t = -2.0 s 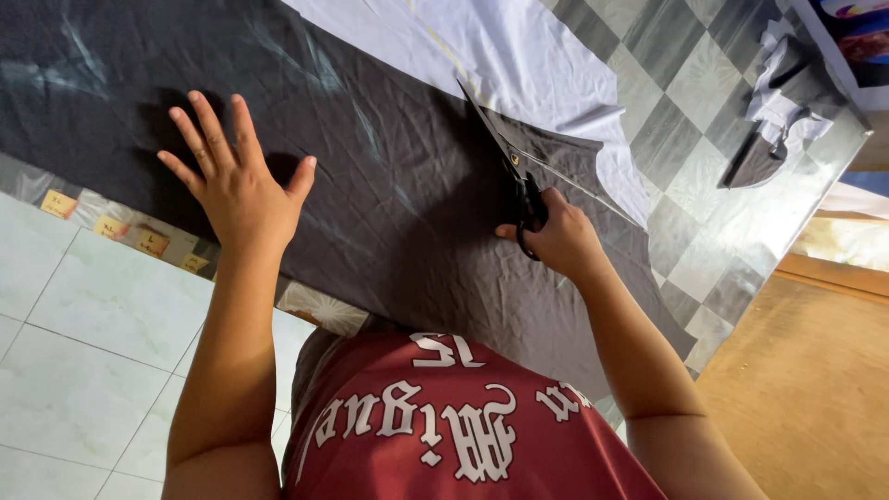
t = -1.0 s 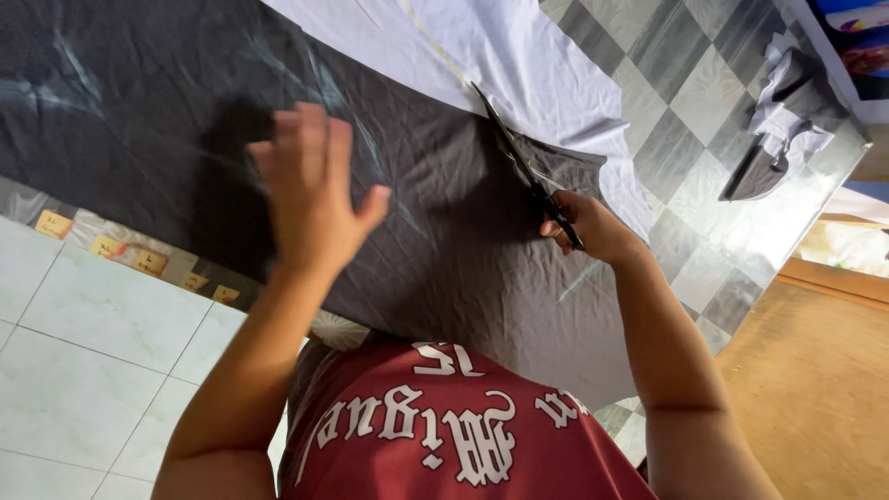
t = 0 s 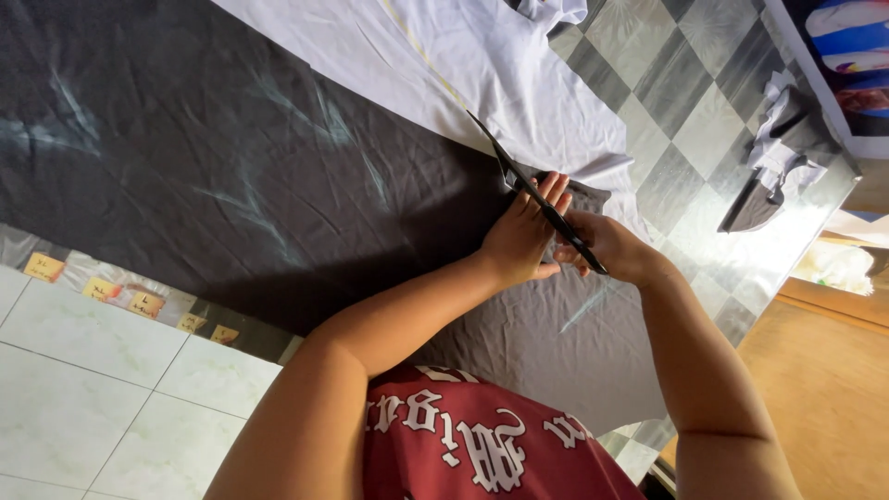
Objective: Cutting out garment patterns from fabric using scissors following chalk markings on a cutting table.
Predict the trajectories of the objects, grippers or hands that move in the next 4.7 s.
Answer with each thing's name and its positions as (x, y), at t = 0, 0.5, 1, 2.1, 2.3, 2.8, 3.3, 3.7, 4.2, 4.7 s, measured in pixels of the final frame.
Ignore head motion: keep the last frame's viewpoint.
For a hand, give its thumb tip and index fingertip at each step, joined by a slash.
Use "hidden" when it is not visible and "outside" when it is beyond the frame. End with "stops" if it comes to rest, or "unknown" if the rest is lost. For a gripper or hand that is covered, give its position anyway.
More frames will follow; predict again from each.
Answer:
black tailor's scissors: (535, 194) (526, 181) (516, 164) (502, 135) (500, 131) (481, 103) (468, 92) (457, 83) (451, 81) (438, 59)
right hand: (548, 257)/(561, 246) (541, 243)/(551, 235) (531, 224)/(540, 214) (519, 192)/(530, 183) (520, 189)/(529, 180) (493, 159)/(508, 157) (477, 148)/(492, 149) (463, 143)/(480, 138) (459, 141)/(478, 140) (436, 109)/(459, 116)

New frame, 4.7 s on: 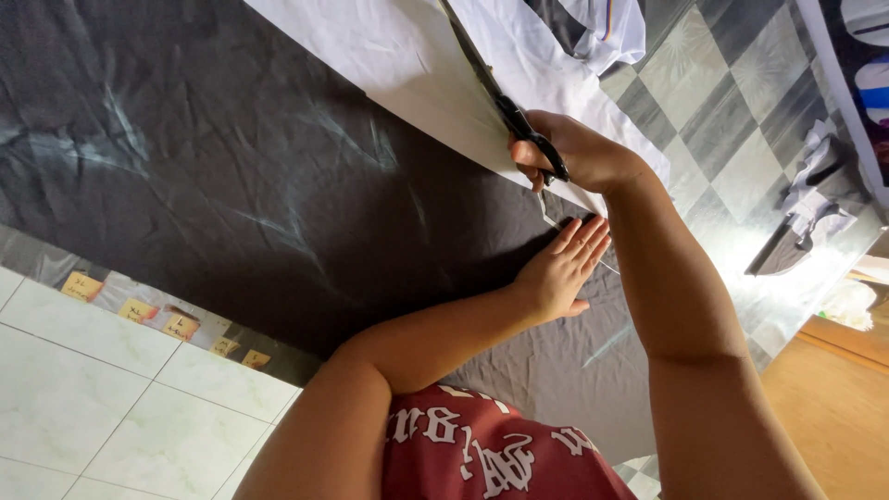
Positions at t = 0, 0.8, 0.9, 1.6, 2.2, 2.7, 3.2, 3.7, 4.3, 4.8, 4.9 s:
black tailor's scissors: (504, 100) (484, 68) (482, 64) (469, 29) (466, 17) outside outside outside outside outside outside
right hand: (499, 152)/(516, 156) (495, 109)/(509, 125) (495, 103)/(514, 123) (473, 59)/(508, 101) (464, 47)/(498, 73) (439, 11)/(487, 43) outside/(480, 8) outside outside outside outside

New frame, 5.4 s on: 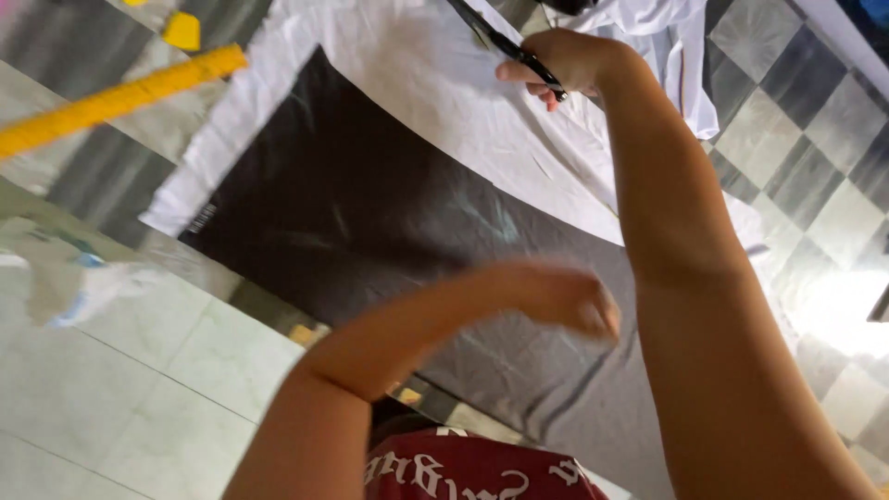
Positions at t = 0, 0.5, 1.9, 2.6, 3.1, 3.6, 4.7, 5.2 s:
black tailor's scissors: (507, 47) (485, 38) outside outside outside outside (717, 488) outside
long white and grey fabric offcut: (590, 146) (590, 146) (590, 146) (590, 146) (590, 146) (590, 146) (677, 216) (740, 236)
left hand: (609, 334)/(593, 328) outside outside outside outside outside (698, 234)/(665, 170) (825, 231)/(826, 227)
right hand: (498, 81)/(533, 84) (487, 83)/(513, 89) (461, 14)/(468, 21) outside outside outside outside/(681, 496) outside

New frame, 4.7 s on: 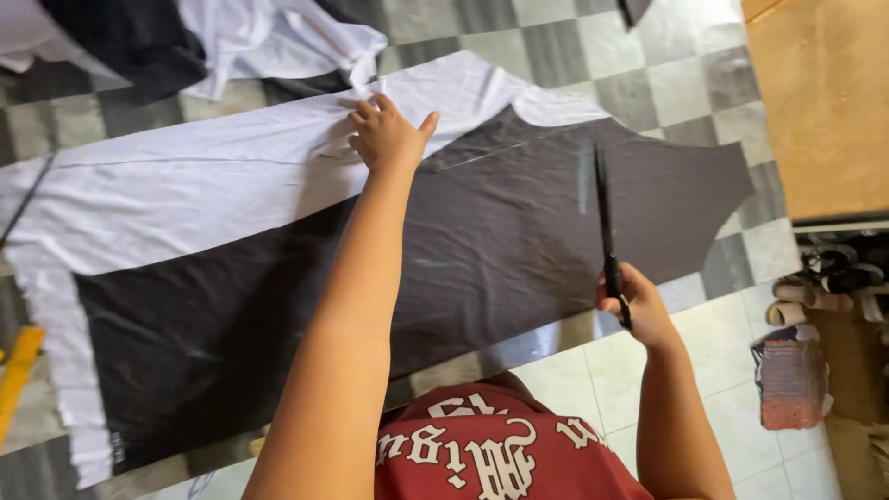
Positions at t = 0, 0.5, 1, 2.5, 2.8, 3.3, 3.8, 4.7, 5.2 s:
black tailor's scissors: (610, 257) (762, 266) (749, 223) (660, 176) (673, 201) (405, 371) outside outside outside
long white and grey fabric offcut: (431, 108) (519, 60) outside outside outside hidden hidden hidden hidden
left hand: (437, 113)/(374, 98) (531, 12)/(531, 7) (511, 38)/(486, 6) (399, 310)/(365, 285) (274, 390)/(232, 371) (178, 479)/(153, 452) (181, 469)/(171, 476) (147, 488)/(140, 491) (149, 487)/(141, 492)
right hand: (603, 304)/(602, 284) (760, 312)/(739, 295) (721, 267)/(731, 250) (645, 221)/(682, 197) (636, 225)/(678, 221) (401, 421)/(409, 385) outside outside outside

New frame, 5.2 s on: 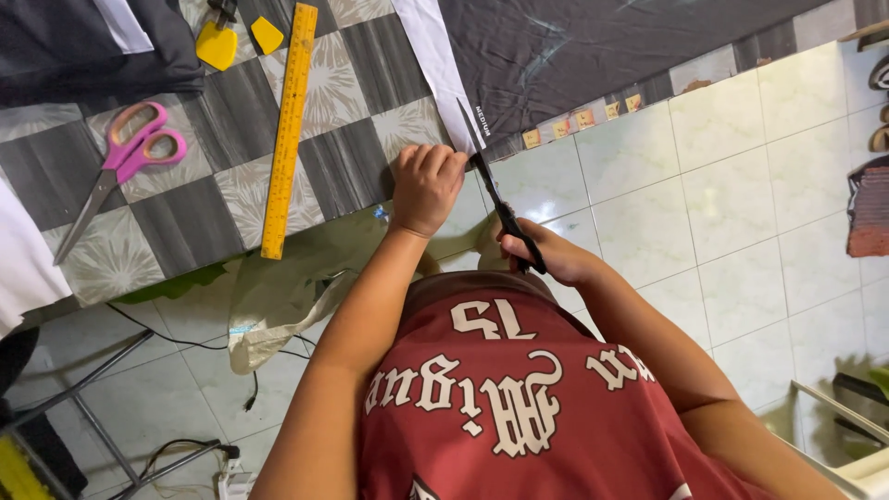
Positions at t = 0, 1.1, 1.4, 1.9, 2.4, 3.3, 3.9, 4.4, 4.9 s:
black tailor's scissors: (500, 206) (480, 169) (478, 173) (470, 139) (466, 134) (459, 92) (479, 109) (518, 134) outside
left hand: (461, 161)/(460, 160) (459, 158)/(459, 158) (461, 161)/(458, 161) (456, 165)/(456, 164) (457, 167)/(454, 167) (450, 155)/(448, 154) (390, 120)/(391, 119) (354, 42)/(349, 29) outside
right hand: (492, 235)/(494, 245) (484, 194)/(489, 222) (475, 207)/(493, 230) (471, 147)/(476, 197) (467, 147)/(475, 184) (470, 88)/(470, 153) (502, 115)/(498, 169) (545, 153)/(556, 182) (634, 63)/(689, 12)

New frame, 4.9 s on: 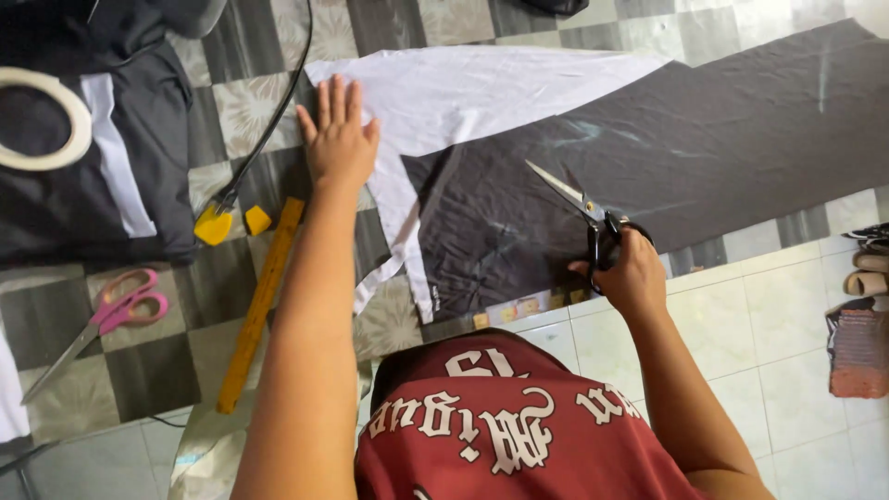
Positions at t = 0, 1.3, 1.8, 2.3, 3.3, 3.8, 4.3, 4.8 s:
black tailor's scissors: (592, 215) (591, 224) (589, 223) (588, 220) (449, 350) (410, 297) (406, 284) (390, 279)
dark grey and white fabric panel: (611, 160) (601, 162) (598, 163) (600, 162) (576, 193) stops
left hand: (375, 118)/(356, 81) (366, 117)/(377, 113) (352, 119)/(368, 110) (323, 45)/(319, 43) (360, 272)/(358, 268) (362, 277)/(367, 272) (365, 283)/(371, 279) (365, 287)/(370, 285)
right hand: (573, 268)/(620, 234) (576, 275)/(620, 242) (576, 275)/(619, 241) (575, 270)/(618, 238) (458, 378)/(464, 384) (414, 323)/(415, 335) (410, 305)/(411, 324) (394, 296)/(402, 325)

